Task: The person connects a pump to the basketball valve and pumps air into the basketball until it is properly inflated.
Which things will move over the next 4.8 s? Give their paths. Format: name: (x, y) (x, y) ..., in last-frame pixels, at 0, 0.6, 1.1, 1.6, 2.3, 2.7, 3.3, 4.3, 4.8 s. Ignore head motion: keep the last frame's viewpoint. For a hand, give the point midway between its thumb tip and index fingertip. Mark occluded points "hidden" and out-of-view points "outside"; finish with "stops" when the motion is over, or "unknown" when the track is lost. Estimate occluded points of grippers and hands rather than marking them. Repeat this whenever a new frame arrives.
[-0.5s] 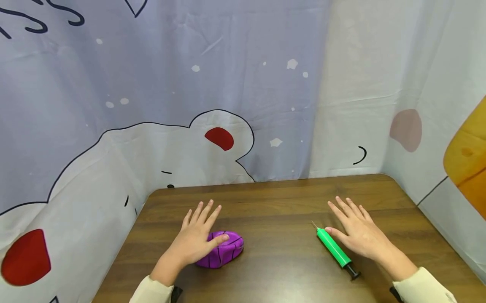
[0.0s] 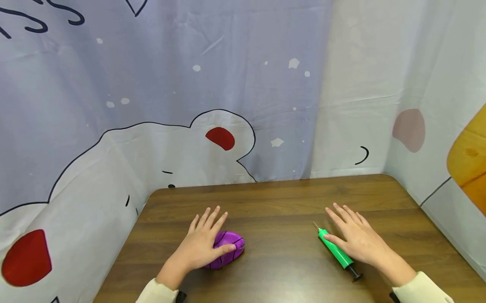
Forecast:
small purple basketball: (221, 250) (221, 250) (221, 250) (226, 248) (225, 248) (224, 245) (228, 237) (234, 238) (239, 238)
green hand pump with black plunger: (336, 250) (336, 250) (336, 250) (334, 249) (334, 248) (336, 240) (331, 228) (319, 225) (312, 228)
right hand: (321, 221) (321, 228) (320, 233) (320, 238) (323, 240) (325, 235) (310, 226) (297, 225) (289, 227)

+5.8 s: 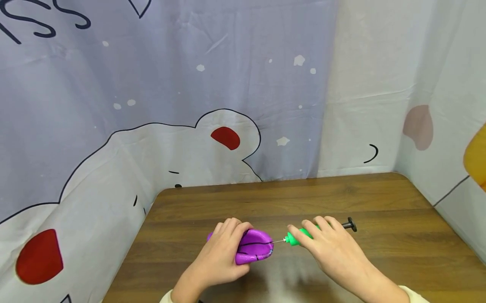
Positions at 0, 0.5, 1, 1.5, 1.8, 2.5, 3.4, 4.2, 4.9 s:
small purple basketball: (245, 247) (246, 248) (248, 248) (250, 245) (249, 244) (251, 242) (248, 245) (242, 248) (234, 254)
green hand pump with black plunger: (313, 233) (309, 235) (305, 235) (302, 235) (301, 234) (302, 229) (295, 234) (291, 243) (284, 250)
left hand: (247, 242) (248, 244) (251, 246) (254, 246) (255, 246) (260, 243) (260, 246) (247, 250) (238, 254)
right hand: (297, 231) (293, 233) (289, 234) (284, 232) (284, 231) (285, 227) (282, 233) (286, 240) (281, 249)

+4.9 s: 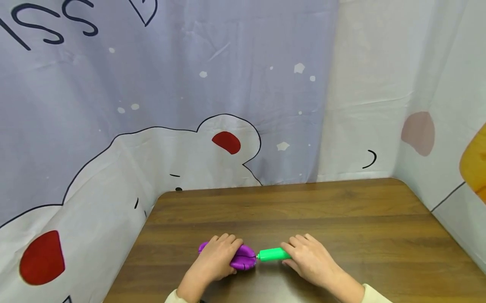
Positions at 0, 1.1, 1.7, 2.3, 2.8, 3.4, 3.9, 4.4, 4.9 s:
small purple basketball: (233, 257) (223, 253) stops
green hand pump with black plunger: (283, 253) (279, 253) (276, 257) (274, 247) (275, 246) (275, 246) stops
left hand: (237, 256) (271, 251) (276, 255) (274, 246) (282, 244) (279, 244) (277, 242) stops
right hand: (280, 252) (280, 252) (286, 249) (296, 238) (296, 238) (299, 236) (324, 226) (319, 229) (298, 236)

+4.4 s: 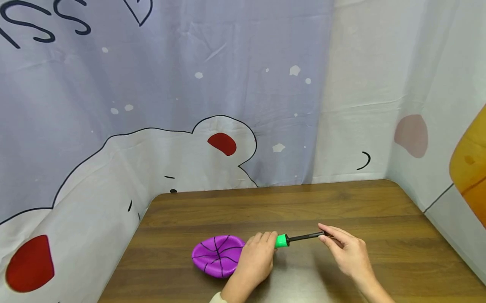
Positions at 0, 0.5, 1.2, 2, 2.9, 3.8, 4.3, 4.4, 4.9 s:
right hand: (315, 229) (294, 237) (302, 233) (317, 228) (292, 236) (317, 226) (296, 231) (293, 233) (291, 234)

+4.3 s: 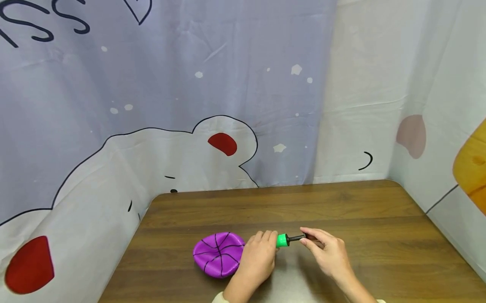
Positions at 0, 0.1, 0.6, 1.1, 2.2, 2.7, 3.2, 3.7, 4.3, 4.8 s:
right hand: (298, 233) (294, 234) (292, 235) (316, 229) (291, 235) (294, 235) (318, 225) (311, 229) (290, 234) (295, 236)

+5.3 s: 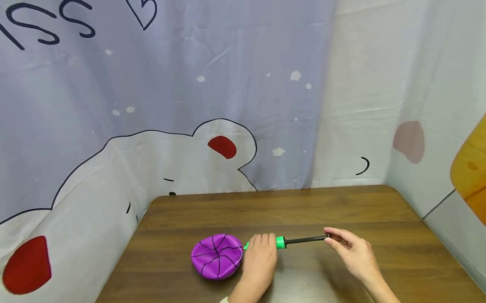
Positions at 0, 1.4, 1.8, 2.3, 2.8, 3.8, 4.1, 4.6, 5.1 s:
right hand: (320, 232) (303, 232) (320, 230) (303, 236) (287, 240) (315, 230) (300, 235) (287, 239) (303, 235)

